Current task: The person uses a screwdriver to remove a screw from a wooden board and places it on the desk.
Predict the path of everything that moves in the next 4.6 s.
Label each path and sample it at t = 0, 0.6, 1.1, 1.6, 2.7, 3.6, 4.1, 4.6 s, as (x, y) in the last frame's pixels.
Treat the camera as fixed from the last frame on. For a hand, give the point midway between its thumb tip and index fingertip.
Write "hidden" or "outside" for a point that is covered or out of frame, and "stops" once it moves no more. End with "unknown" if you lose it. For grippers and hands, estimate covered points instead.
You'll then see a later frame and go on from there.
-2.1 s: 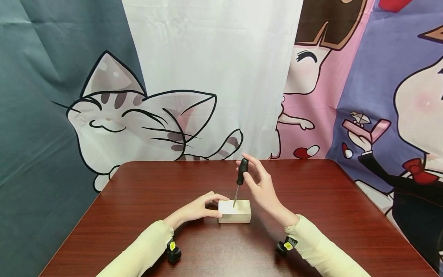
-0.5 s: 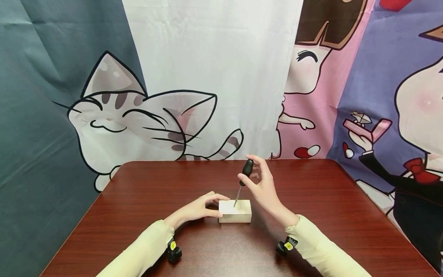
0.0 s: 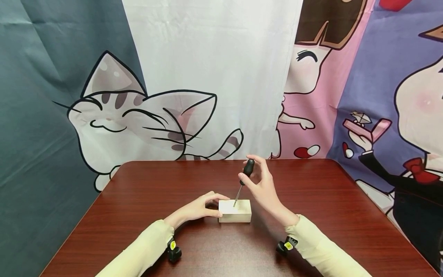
black-handled screwdriver: (244, 178) (243, 178) (243, 178) (245, 179) (247, 175) (266, 178) (275, 184) (280, 188)
right hand: (243, 165) (244, 165) (245, 165) (248, 165) (254, 165) (273, 177) (282, 186) (286, 189)

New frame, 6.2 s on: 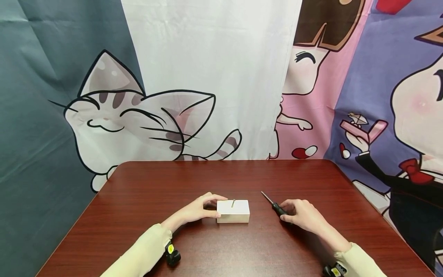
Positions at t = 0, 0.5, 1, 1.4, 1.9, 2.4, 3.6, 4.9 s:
small metal screw: (233, 203) (233, 203) (233, 203) (233, 203) (233, 203) (233, 204) (231, 202) (208, 196)
left hand: (223, 209) (223, 209) (223, 203) (228, 201) (234, 203) (234, 205) (232, 200) (208, 198)

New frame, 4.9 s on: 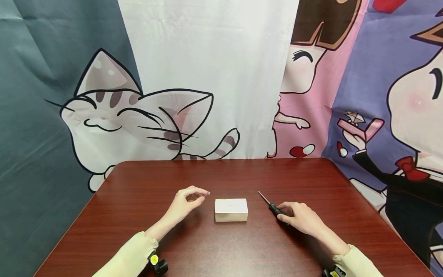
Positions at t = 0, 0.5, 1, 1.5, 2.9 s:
small metal screw: (206, 195) (196, 195) (185, 201) (182, 205) (182, 207)
left hand: (206, 197) (195, 196) (184, 202) (179, 207) (181, 209)

